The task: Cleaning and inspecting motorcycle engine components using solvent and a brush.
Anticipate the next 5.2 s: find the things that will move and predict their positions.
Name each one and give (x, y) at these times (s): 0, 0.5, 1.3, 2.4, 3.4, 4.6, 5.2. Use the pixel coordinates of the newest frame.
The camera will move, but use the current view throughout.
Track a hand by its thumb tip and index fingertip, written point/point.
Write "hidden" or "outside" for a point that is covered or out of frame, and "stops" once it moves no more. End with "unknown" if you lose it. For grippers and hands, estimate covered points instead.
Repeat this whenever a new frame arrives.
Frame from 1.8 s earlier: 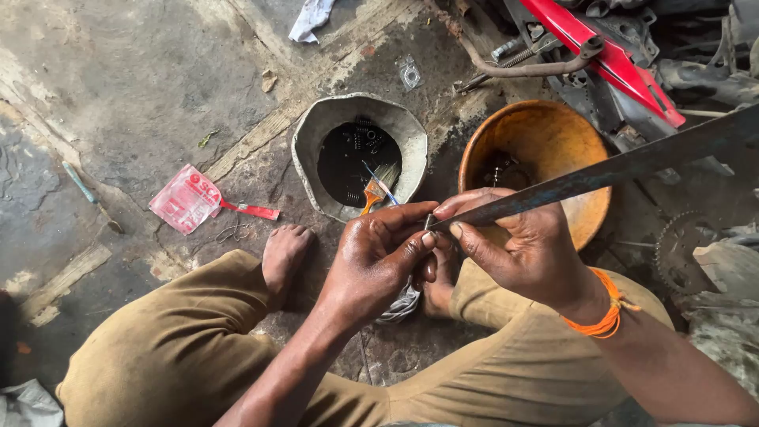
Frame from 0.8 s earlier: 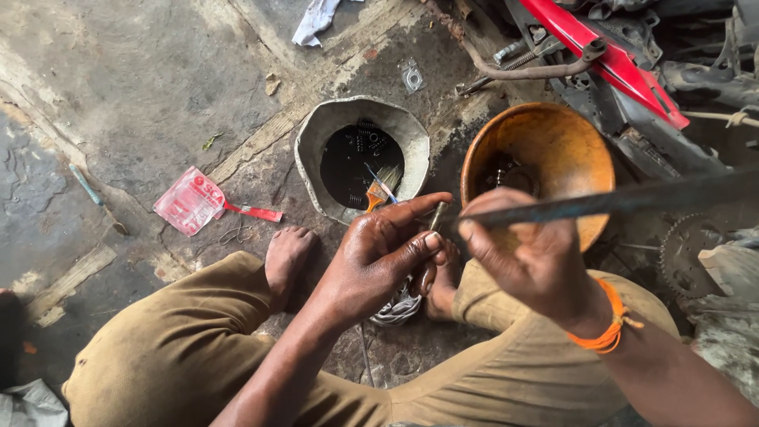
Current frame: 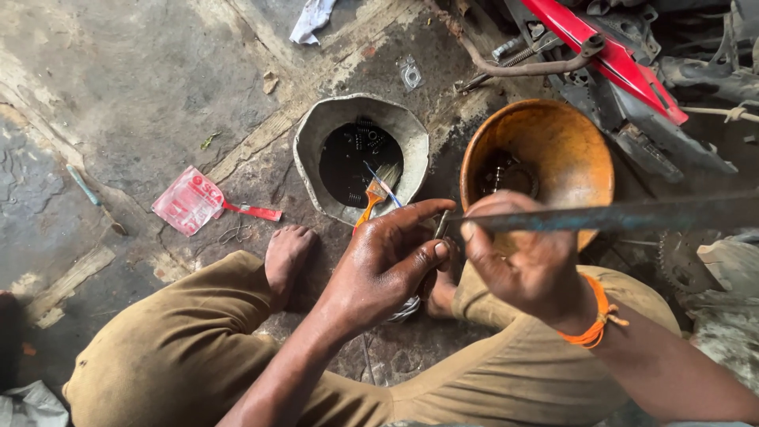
blue hacksaw blade: (617, 217) (615, 213) (682, 91) (621, 62) (599, 90) (542, 87) (502, 87)
short steel pin: (442, 224) (436, 222) (430, 215) (397, 120) (410, 117) (355, 150) (415, 164)
left hand: (443, 248)/(453, 206) (440, 245)/(452, 207) (426, 239)/(445, 191) (374, 106)/(390, 87) (400, 140)/(405, 111) (343, 177)/(347, 149) (399, 193)/(405, 161)
right hand: (468, 229)/(469, 227) (472, 222)/(472, 219) (511, 158)/(509, 162) (447, 146)/(441, 151) (491, 157)/(485, 165) (461, 162)/(451, 162) (469, 134)/(456, 141)

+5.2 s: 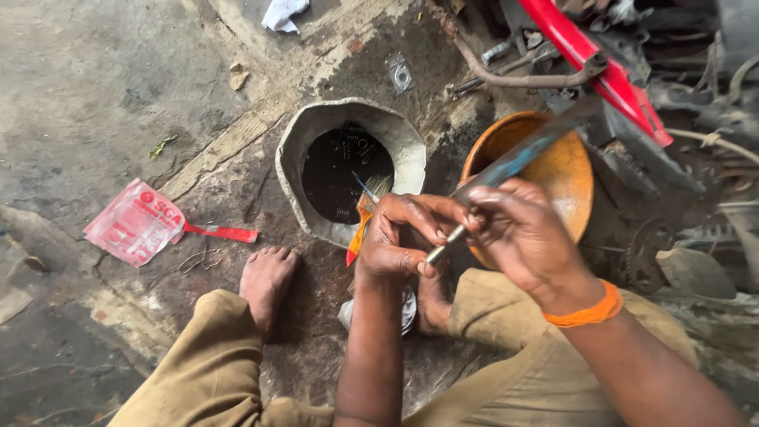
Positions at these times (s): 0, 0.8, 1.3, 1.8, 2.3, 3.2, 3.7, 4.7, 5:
blue hacksaw blade: (528, 151) (597, 190) (599, 229) (611, 193) (602, 180) (606, 179) (504, 152) (502, 166) (609, 194)
short steel pin: (446, 243) (434, 205) (423, 198) (431, 202) (438, 209) (440, 216) (416, 174) hidden hidden
left hand: (426, 274)/(436, 240) (423, 230)/(428, 175) (415, 223)/(411, 161) (419, 231)/(425, 201) (425, 228)/(404, 201) (427, 234)/(412, 205) (405, 188)/(408, 171) (412, 192)/(386, 197) (422, 216)/(415, 191)
right hand: (486, 193)/(471, 197) (483, 204)/(481, 192) (449, 210)/(446, 204) (481, 193)/(482, 188) (465, 200)/(467, 196) (466, 209)/(469, 206) (436, 171)/(439, 162) (424, 177)/(418, 174) (454, 205)/(439, 209)

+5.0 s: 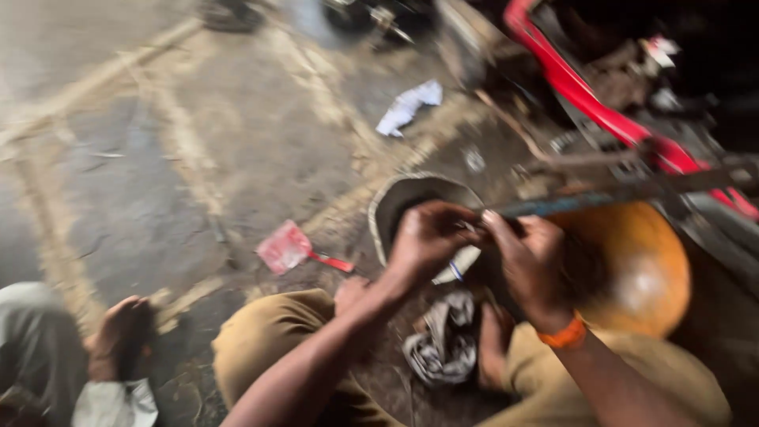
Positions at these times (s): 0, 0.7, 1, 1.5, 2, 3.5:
blue hacksaw blade: (617, 197) (546, 188) (452, 249) (436, 261) (421, 250) (421, 250)
short steel pin: hidden hidden hidden (451, 190) (476, 188) (449, 200)
left hand: (477, 234)/(473, 217) (468, 204)/(469, 206) (456, 203)/(459, 204) (457, 193)/(457, 202) (478, 190)/(465, 217) (458, 209)/(451, 216)
right hand: (490, 216)/(482, 221) (491, 228)/(494, 235) (458, 270)/(469, 275) (440, 289)/(448, 293) (478, 194)/(465, 188) (466, 194)/(446, 210)

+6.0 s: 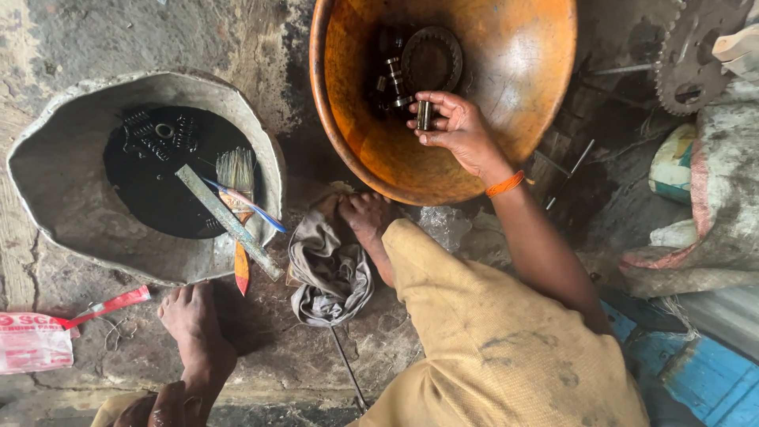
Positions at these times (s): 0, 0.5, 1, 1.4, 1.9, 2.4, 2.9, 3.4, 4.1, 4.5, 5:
blue hacksaw blade: (229, 221) (229, 221) (229, 221) (229, 221) (229, 221) (229, 221) (265, 198) (197, 229) (29, 343) stops
blue toothbrush: (242, 203) (242, 203) (242, 203) (242, 203) (242, 203) (242, 203) (250, 201) (188, 174) stops
steel engine valve: hidden hidden hidden hidden hidden hidden hidden hidden hidden (247, 210) (209, 178)
bunch of coil springs and small metal parts: (160, 135) (160, 135) (160, 135) (160, 135) (160, 135) (160, 135) (160, 135) (184, 172) (214, 217) (199, 226) hidden
right hand: (422, 138)/(417, 96) (416, 143)/(417, 109) (418, 140)/(427, 101) (446, 135)/(447, 125) (474, 100)/(477, 100) (310, 232)/(301, 231) (295, 244)/(312, 230) (273, 217)/(266, 211) (291, 225)/(255, 217) (286, 212)/(284, 213) (248, 190)/(245, 191)

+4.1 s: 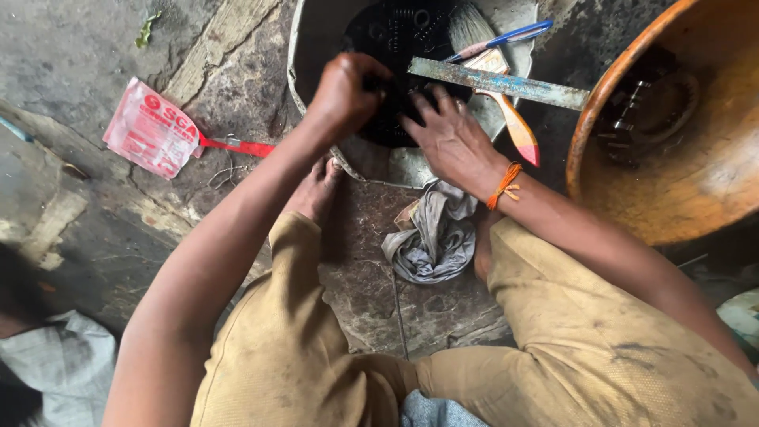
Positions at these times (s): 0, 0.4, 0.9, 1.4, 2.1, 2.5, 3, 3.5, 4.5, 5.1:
blue hacksaw blade: (499, 84) (499, 84) (499, 84) (499, 84) (499, 84) (499, 84) (499, 84) (499, 84) (482, 73) (457, 131)
steel engine valve: hidden (407, 102) (428, 48) (427, 75) (434, 44) (413, 73) (402, 98) (413, 105) hidden hidden
bunch of coil springs and small metal parts: (379, 88) (367, 85) hidden hidden (363, 90) (363, 76) (376, 66) (381, 106) (365, 52) (377, 43)
left hand: (380, 91)/(385, 72) (368, 60)/(372, 66) (395, 126)/(389, 116) (384, 127)/(392, 119) (377, 75)/(367, 54) (378, 50)/(366, 58) (362, 65)/(374, 62) (386, 118)/(375, 105) (350, 60)/(351, 23) (388, 59)/outside
right hand: (433, 142)/(409, 113) (438, 128)/(438, 128) (456, 84)/(443, 83) (439, 115)/(434, 100) (464, 94)/(446, 81) (445, 113)/(427, 100) (433, 126)/(416, 119) (433, 137)/(420, 127) (477, 85)/(488, 78) (496, 129)/(466, 124)

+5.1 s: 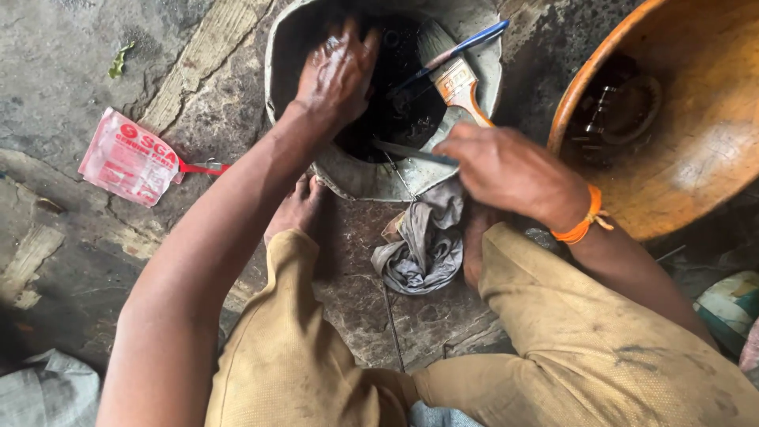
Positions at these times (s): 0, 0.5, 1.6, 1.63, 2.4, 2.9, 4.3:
bunch of coil springs and small metal parts: (354, 78) (363, 71) (368, 102) (366, 102) (390, 126) (412, 130) (550, 124)
left hand: (366, 91)/(372, 26) (358, 84)/(358, 46) (341, 87)/(351, 89) (339, 85)/(352, 89) (391, 107)/(398, 96) (385, 100)/(386, 100) (350, 96)/(332, 55)
right hand: (473, 151)/(444, 148) (463, 157)/(439, 152) (398, 91)/(378, 63) (399, 95)/(378, 69) (400, 82)/(373, 96) (432, 93)/(389, 91) (584, 108)/(560, 98)

